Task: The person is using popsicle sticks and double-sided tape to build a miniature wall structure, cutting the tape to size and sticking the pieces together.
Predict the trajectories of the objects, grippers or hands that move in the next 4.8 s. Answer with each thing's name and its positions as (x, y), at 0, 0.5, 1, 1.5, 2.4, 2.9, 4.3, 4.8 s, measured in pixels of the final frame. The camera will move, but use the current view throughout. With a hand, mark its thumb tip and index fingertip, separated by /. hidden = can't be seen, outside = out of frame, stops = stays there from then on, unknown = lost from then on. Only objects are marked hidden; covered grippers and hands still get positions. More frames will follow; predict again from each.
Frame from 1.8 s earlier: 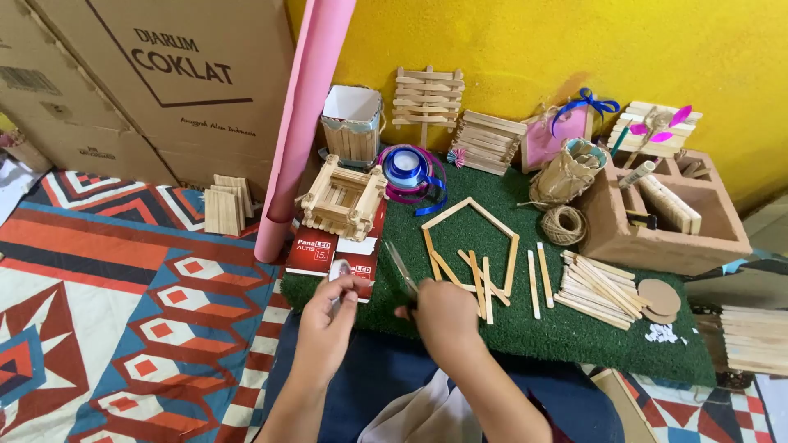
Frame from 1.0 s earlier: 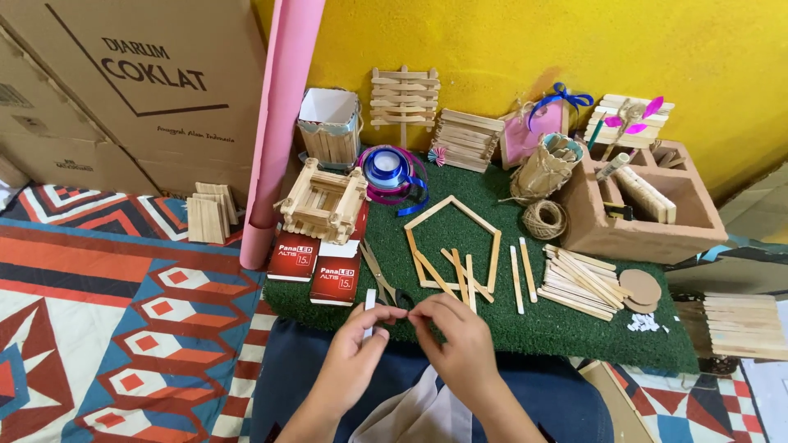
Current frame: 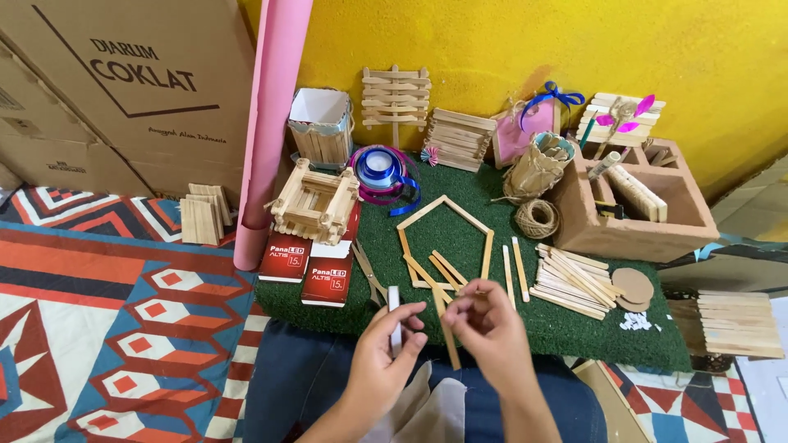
white double-sided tape roll: (394, 320) (408, 318) (412, 319) (410, 318) (407, 313) (415, 316) (397, 318) (339, 311)
wooden popsicle stick: (446, 327) (425, 367) (424, 379) (424, 378) (420, 382) (420, 381) (481, 293) (481, 293)
left hand: (423, 339)/(426, 311) (431, 339)/(436, 332) (434, 347)/(440, 339) (434, 346)/(439, 338) (430, 345)/(434, 338) (435, 346)/(439, 345) (395, 350)/(399, 313) (333, 318)/(330, 291)
right hand: (448, 320)/(459, 293) (454, 330)/(452, 327) (450, 333)/(446, 323) (449, 335)/(445, 327) (438, 336)/(440, 329) (459, 320)/(457, 300) (406, 349)/(406, 339) (378, 314)/(386, 287)

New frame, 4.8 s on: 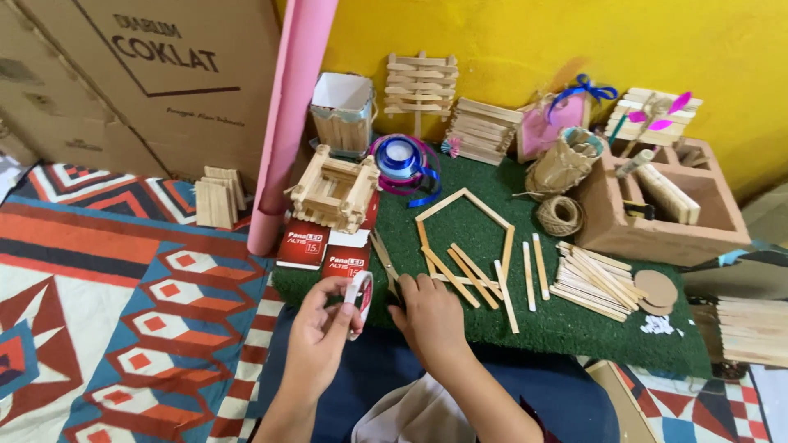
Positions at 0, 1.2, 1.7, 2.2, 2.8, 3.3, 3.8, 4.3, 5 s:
white double-sided tape roll: (358, 304) (395, 328) (390, 327) (394, 332) (396, 335) (395, 340) (377, 337) (354, 305) (392, 339)
black-handled scissors: (389, 271) (445, 335) (440, 340) (444, 343) (445, 346) (439, 349) (433, 350) (440, 306) (394, 272)
left hand: (353, 311)/(350, 283) (397, 340)/(406, 307) (396, 339)/(407, 318) (402, 344)/(411, 319) (402, 349)/(411, 322) (395, 355)/(403, 306) (386, 340)/(397, 333) (338, 309)/(343, 294) (378, 330)/(383, 300)
right hand: (396, 308)/(405, 281) (457, 372)/(448, 332) (451, 393)/(450, 340) (454, 394)/(456, 344) (464, 382)/(452, 347) (452, 406)/(454, 353) (442, 401)/(446, 352) (436, 352)/(453, 308) (406, 306)/(400, 297)

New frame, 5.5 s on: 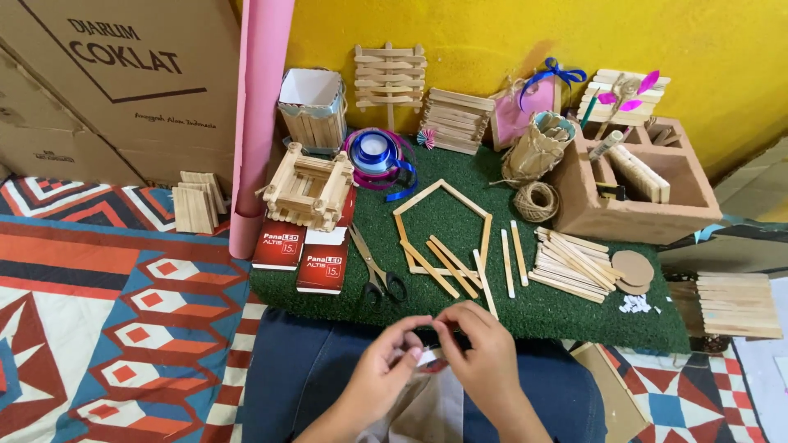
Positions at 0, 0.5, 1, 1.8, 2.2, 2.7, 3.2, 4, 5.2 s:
white double-sided tape roll: (426, 359) (436, 371) (444, 327) (428, 314) (427, 315) (428, 316) (431, 319) (408, 334) (398, 331)
wooden popsicle stick: (485, 284) (490, 284) (431, 317) (424, 328) (423, 338) (419, 347) (417, 337) (516, 251) (516, 251)
left hand: (420, 356)/(429, 320) (443, 370)/(456, 342) (454, 332)/(467, 320) (448, 334)/(458, 324) (457, 342)/(462, 325) (459, 345)/(456, 339) (455, 342)/(460, 330) (409, 353)/(413, 324) (434, 370)/(429, 332)
right hand: (439, 327)/(441, 322) (489, 311)/(508, 289) (472, 339)/(478, 324) (472, 336)/(470, 335) (466, 337)/(469, 335) (460, 343)/(468, 340) (461, 340)/(464, 339) (556, 265)/(560, 266) (423, 359)/(431, 340)

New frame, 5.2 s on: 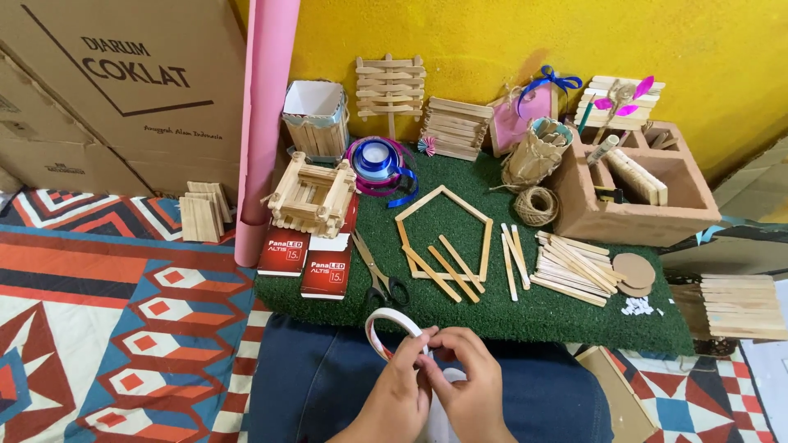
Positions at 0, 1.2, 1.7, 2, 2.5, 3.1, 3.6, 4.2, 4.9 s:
white double-sided tape roll: (395, 336) (384, 338) (354, 347) (345, 348) (357, 342) (376, 357) (380, 358) (360, 355) (352, 350)
black-handled scissors: (376, 272) (376, 272) (374, 273) (374, 276) (420, 343) (426, 347) (434, 350) (418, 341) (373, 275)
left hand: (432, 374)/(425, 335) (405, 376)/(408, 335) (361, 349)/(363, 339) (349, 339)/(352, 319) (356, 344)/(364, 316) (377, 353)/(390, 332) (382, 355)/(396, 335) (356, 361)/(375, 323) (351, 351)/(361, 304)
right hand: (420, 363)/(429, 344) (416, 366)/(411, 354) (392, 305)/(393, 284) (389, 310)/(395, 292) (425, 405)/(432, 348) (443, 389)/(436, 345) (448, 390)/(442, 354) (432, 393)/(436, 333) (383, 300)/(384, 284)

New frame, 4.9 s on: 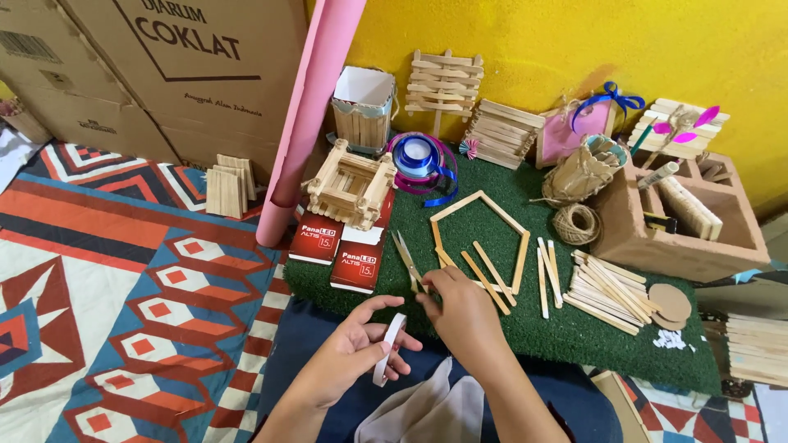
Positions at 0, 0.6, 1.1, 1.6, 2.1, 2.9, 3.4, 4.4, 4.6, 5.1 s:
white double-sided tape roll: (389, 348) (414, 353) (429, 343) (448, 328) (462, 342) (454, 324) (454, 325) (451, 333) (451, 330) (430, 329)
wooden popsicle stick: (495, 273) (495, 273) (489, 264) (457, 359) (474, 349) (475, 349) (471, 351) (516, 288) (513, 296) (513, 296)
left hand: (389, 348)/(400, 302) (414, 354)/(390, 277) (437, 348)/(451, 325) (463, 341)/(469, 347) (474, 363)/(479, 355) (476, 357)/(480, 350) (474, 361)/(478, 356) (447, 363)/(451, 308) (454, 367)/(452, 305) (436, 367)/(436, 316)
right hand: (424, 301)/(426, 284) (447, 318)/(445, 313) (498, 276)/(509, 258) (495, 343)/(493, 337) (497, 349)/(495, 341) (486, 352)/(491, 344) (485, 348)/(523, 323) (518, 294)/(505, 279) (472, 354)/(479, 317) (444, 362)/(447, 354)

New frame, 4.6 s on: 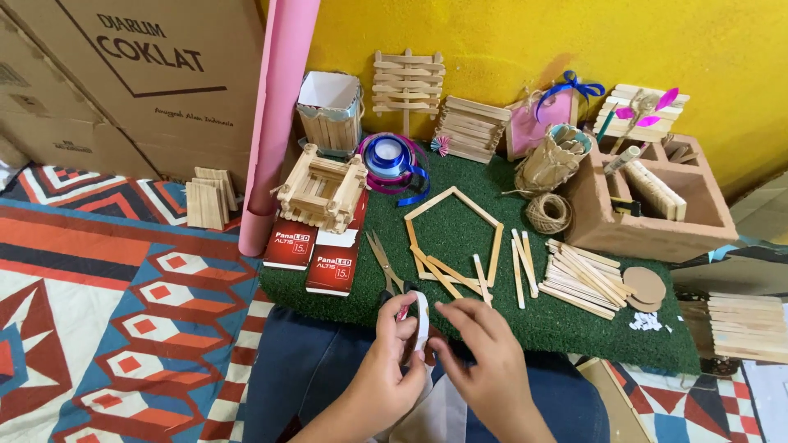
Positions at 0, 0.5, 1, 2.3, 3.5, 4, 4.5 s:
white double-sided tape roll: (415, 324) (395, 325) (366, 322) (390, 346) (377, 347) (359, 328) (380, 337)
black-handled scissors: (389, 271) (389, 271) (389, 271) (446, 340) (428, 340) (391, 275) (381, 269)
left hand: (419, 360)/(414, 300) (403, 362)/(400, 311) (364, 336)/(365, 321) (397, 336)/(406, 313) (379, 350)/(390, 324) (353, 331)/(354, 299) (375, 328)/(380, 304)
right hand: (435, 345)/(439, 309) (409, 356)/(411, 347) (408, 306)/(413, 290) (446, 395)/(455, 345) (442, 397)/(443, 339) (389, 310)/(412, 288) (397, 295)/(389, 288)

